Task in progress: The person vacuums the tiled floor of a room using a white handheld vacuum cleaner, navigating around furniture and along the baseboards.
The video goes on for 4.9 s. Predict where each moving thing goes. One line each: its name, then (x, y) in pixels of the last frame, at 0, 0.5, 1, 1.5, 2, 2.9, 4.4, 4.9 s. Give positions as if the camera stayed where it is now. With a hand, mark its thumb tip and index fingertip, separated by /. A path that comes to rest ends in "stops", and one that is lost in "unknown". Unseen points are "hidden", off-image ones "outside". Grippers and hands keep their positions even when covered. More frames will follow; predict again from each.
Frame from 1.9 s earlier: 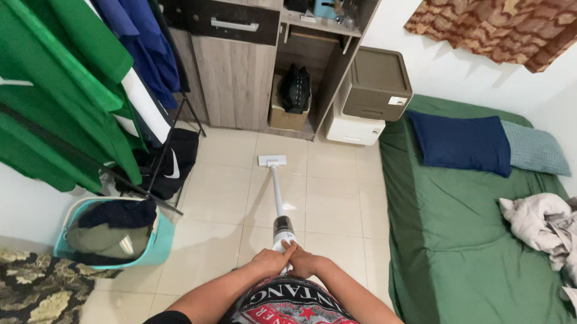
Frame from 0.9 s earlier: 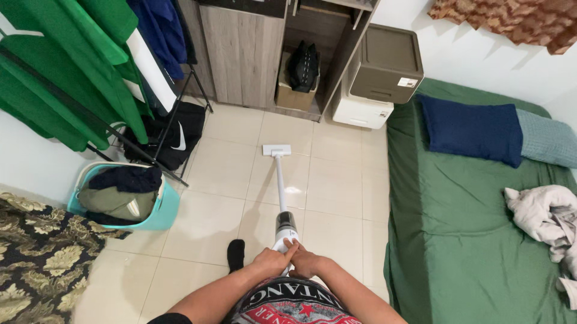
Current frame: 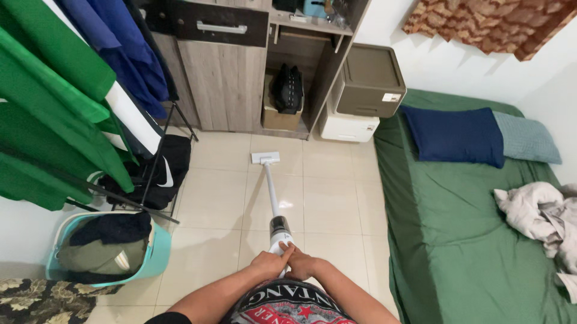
white stick vacuum cleaner: (278, 219) (286, 236) (285, 240) (277, 214) (282, 228) (282, 229) (271, 205) (282, 241)
left hand: (280, 268)/(290, 245) (290, 289)/(299, 263) (291, 292)/(301, 267) (268, 273)/(288, 238) (277, 290)/(296, 254) (281, 291)/(299, 255) (190, 274)/(184, 262) (152, 312)/(143, 300)
right hand: (288, 278)/(277, 257) (300, 300)/(286, 276) (301, 303)/(286, 280) (283, 273)/(275, 251) (289, 294)/(279, 263) (294, 262)/(283, 267) (278, 243)/(281, 247) (296, 289)/(293, 294)

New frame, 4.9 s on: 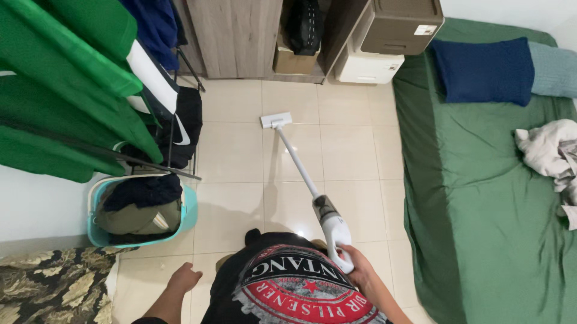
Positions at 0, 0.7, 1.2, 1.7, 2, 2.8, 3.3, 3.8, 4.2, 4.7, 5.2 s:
white stick vacuum cleaner: (321, 199) (315, 175) (316, 200) (287, 194) (285, 184) (290, 296) (300, 227) (320, 219) (339, 289) outside (350, 245)
left hand: (205, 271)/(192, 261) (231, 260)/(219, 249) (209, 274)/(204, 256) (190, 231)/(185, 217) (156, 253)/(152, 238) (202, 215)/(203, 202) (185, 218)/(186, 204) (193, 217)/(193, 205) (262, 202)/(261, 189) (296, 205)/(297, 194) (300, 170)/(302, 160)
right hand: (340, 243)/(336, 247) (329, 208)/(328, 211) (331, 244)/(329, 248) (302, 235)/(292, 236) (296, 227)/(288, 231) outside (302, 280)/(293, 281) (326, 271)/(317, 272) outside outside (335, 297)/(326, 293)

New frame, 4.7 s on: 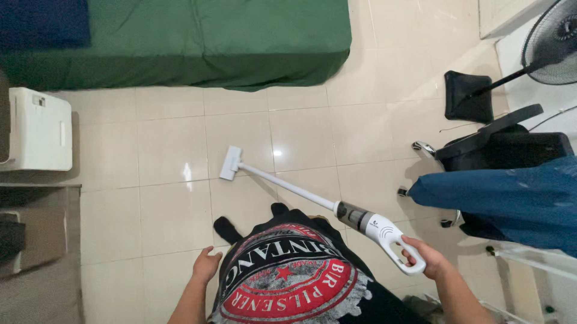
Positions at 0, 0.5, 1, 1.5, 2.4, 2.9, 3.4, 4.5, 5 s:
white stick vacuum cleaner: (341, 210) (264, 184) (223, 163) (296, 214) (270, 156) (313, 169) (347, 226) (352, 199) (376, 225)
left hand: (225, 249)/(213, 242) (184, 246)/(173, 240) (159, 257)/(149, 250) (173, 222)/(166, 212) (174, 234)/(164, 225) (213, 233)/(203, 224) (242, 202)/(235, 190) (238, 151)/(233, 141) (293, 138)/(290, 129)
right hand: (402, 236)/(397, 244) (311, 205)/(309, 213) (268, 181)/(269, 189) (346, 258)/(340, 263) (310, 185)/(308, 192) (359, 202)/(355, 207) (384, 276)/(378, 281) (390, 257)/(383, 264) (387, 284)/(378, 284)

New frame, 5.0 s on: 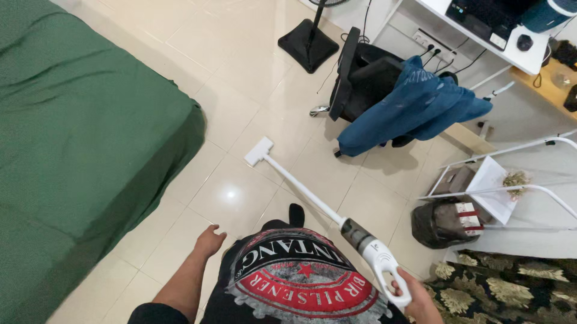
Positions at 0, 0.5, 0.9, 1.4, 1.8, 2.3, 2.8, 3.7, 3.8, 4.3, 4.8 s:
white stick vacuum cleaner: (348, 227) (301, 153) (303, 146) (293, 141) (272, 118) (233, 84) (213, 43) (225, 6) outside outside outside
left hand: (227, 232)/(217, 224) (219, 260)/(204, 257) (249, 262)/(236, 261) (249, 231)/(236, 229) (225, 208)/(214, 210) (209, 134)/(201, 129) (241, 73)/(234, 55) (253, 33)/(249, 24) (253, 24)/(248, 16) (244, 29)/(245, 17) (253, 16)/(253, 8)
right hand: (396, 265)/(391, 270) (339, 176)/(336, 182) (342, 164)/(338, 170) (332, 161)/(326, 167) (312, 136)/(306, 142) (266, 101)/(262, 107) (246, 70)/(238, 80) (253, 27)/(258, 31) (259, 16)/(257, 9) (247, 28)/(243, 19) (255, 27)/(254, 16)

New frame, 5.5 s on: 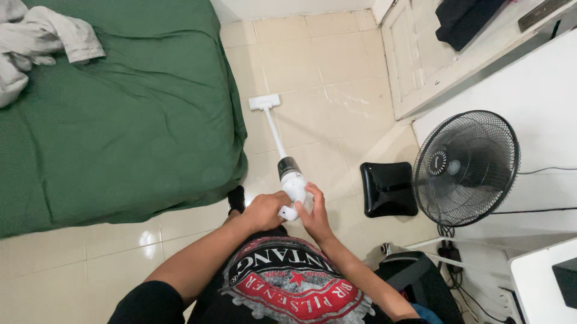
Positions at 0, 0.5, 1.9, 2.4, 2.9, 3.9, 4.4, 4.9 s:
white stick vacuum cleaner: (287, 163) (280, 169) (280, 155) (289, 161) (291, 168) (259, 162) (234, 168) (232, 134)
left hand: (284, 218)/(288, 207) (270, 229)/(278, 217) (292, 228)/(290, 217) (292, 233)/(295, 222) (295, 236)/(297, 231) (259, 221)/(246, 207) (221, 211)/(206, 219) (219, 173)/(206, 180)
right hand: (298, 204)/(308, 188) (291, 205)/(278, 210) (286, 203)/(300, 189) (301, 208)/(299, 209) (312, 205)/(301, 217) (272, 210)/(268, 213) (340, 250)/(338, 254) (322, 213)/(321, 218)

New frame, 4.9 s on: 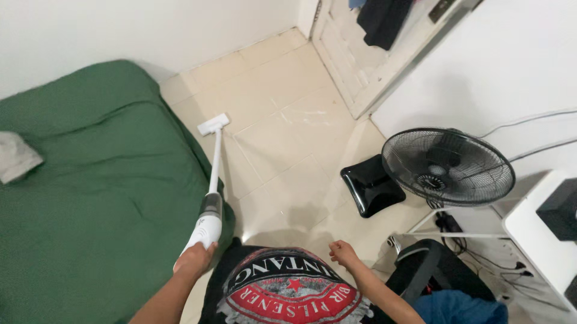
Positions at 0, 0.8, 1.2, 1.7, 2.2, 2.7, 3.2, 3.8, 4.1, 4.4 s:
white stick vacuum cleaner: (213, 198) (187, 170) (190, 191) (187, 158) (200, 187) (197, 174) (199, 187) (194, 191) (198, 169) (203, 175)
left hand: (214, 243)/(203, 254) (180, 213)/(170, 218) (179, 242)/(169, 247) (179, 197)/(169, 203) (191, 237)/(178, 239) (188, 217)/(177, 221) (192, 234)/(182, 237) (184, 240)/(173, 243) (191, 210)/(182, 211) (196, 221)/(186, 224)
right hand: (327, 240)/(327, 244) (318, 265)/(319, 269) (315, 256)/(318, 260) (306, 244)/(310, 249) (321, 297)/(319, 305) (319, 264)/(321, 268) (320, 278)/(324, 282) (317, 254)/(319, 258) (315, 269)/(320, 273) (326, 262)/(329, 265)

